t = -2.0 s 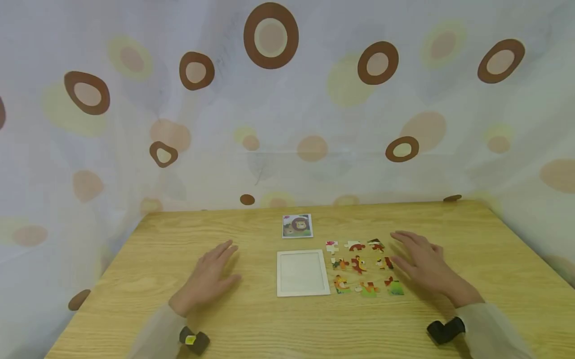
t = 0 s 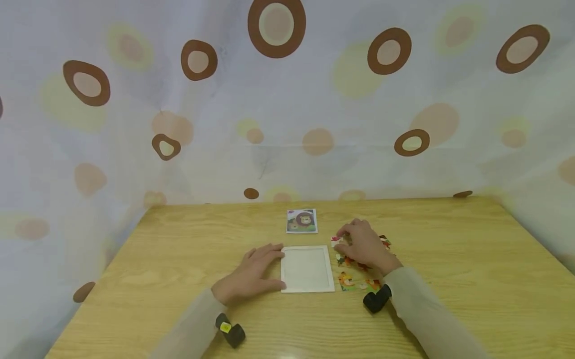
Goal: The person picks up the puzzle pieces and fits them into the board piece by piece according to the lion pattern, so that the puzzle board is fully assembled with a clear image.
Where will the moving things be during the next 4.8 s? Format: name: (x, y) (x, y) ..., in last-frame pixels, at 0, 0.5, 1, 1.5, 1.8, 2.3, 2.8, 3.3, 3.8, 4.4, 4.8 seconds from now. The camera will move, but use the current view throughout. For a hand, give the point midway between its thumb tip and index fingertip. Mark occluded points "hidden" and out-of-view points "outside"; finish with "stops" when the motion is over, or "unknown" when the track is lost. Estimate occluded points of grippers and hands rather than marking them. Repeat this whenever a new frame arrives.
white puzzle piece with red logo: (337, 241) (336, 238) (319, 247) (300, 254) (296, 254) (289, 255) stops
right hand: (341, 239) (339, 236) (323, 239) (306, 247) (302, 248) (298, 248) (297, 248) (312, 247) (336, 237) (364, 230) (364, 235)

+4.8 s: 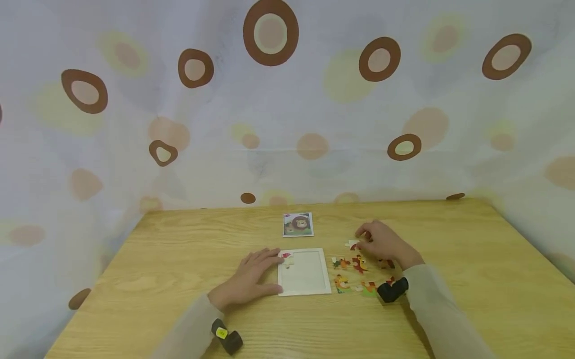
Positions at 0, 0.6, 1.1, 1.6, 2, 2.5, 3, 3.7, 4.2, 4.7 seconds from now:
white puzzle piece with brown mane: (354, 244) (356, 244) (339, 244) (314, 258) (304, 260) stops
right hand: (359, 238) (361, 242) (346, 237) (322, 249) (312, 251) stops

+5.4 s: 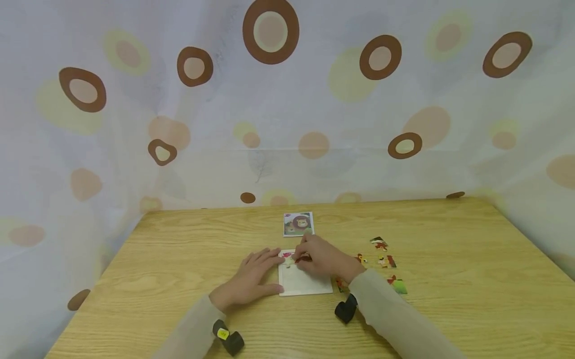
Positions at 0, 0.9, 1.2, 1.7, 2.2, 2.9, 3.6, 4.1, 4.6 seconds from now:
dark green and brown corner puzzle piece: (379, 242) (379, 242) (379, 242) (379, 242) (379, 242) (379, 242) (373, 243) (372, 241) (358, 241)
right hand: (302, 258) (304, 259) (304, 259) (324, 245) (370, 237) (383, 243) (383, 242) (378, 244) (360, 235)

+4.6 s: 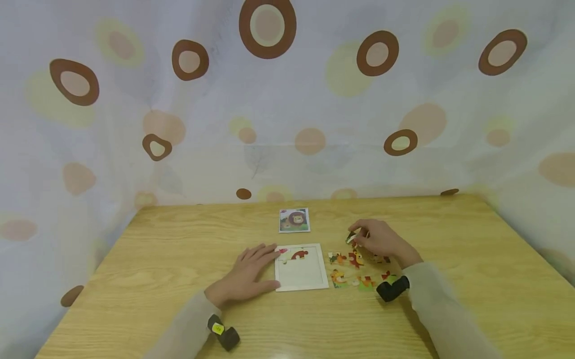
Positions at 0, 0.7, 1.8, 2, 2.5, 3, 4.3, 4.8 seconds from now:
dark green and brown corner puzzle piece: (353, 237) (317, 248) (313, 253) stops
right hand: (355, 231) (322, 243) (316, 248) (315, 248) (315, 249) (315, 253) (346, 249) (338, 254)

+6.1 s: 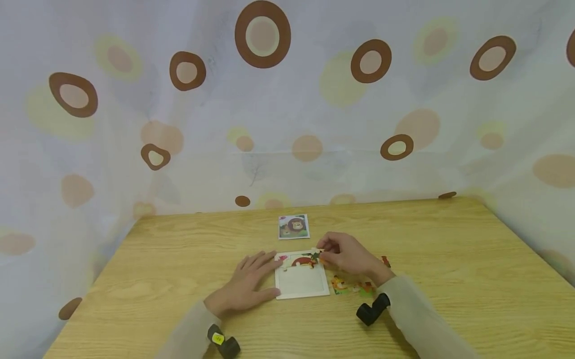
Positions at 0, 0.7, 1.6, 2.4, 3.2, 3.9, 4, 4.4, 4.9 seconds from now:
green and orange puzzle piece: (317, 256) (303, 266) (286, 273) stops
right hand: (325, 250) (307, 259) (293, 265) (293, 269) (294, 273) stops

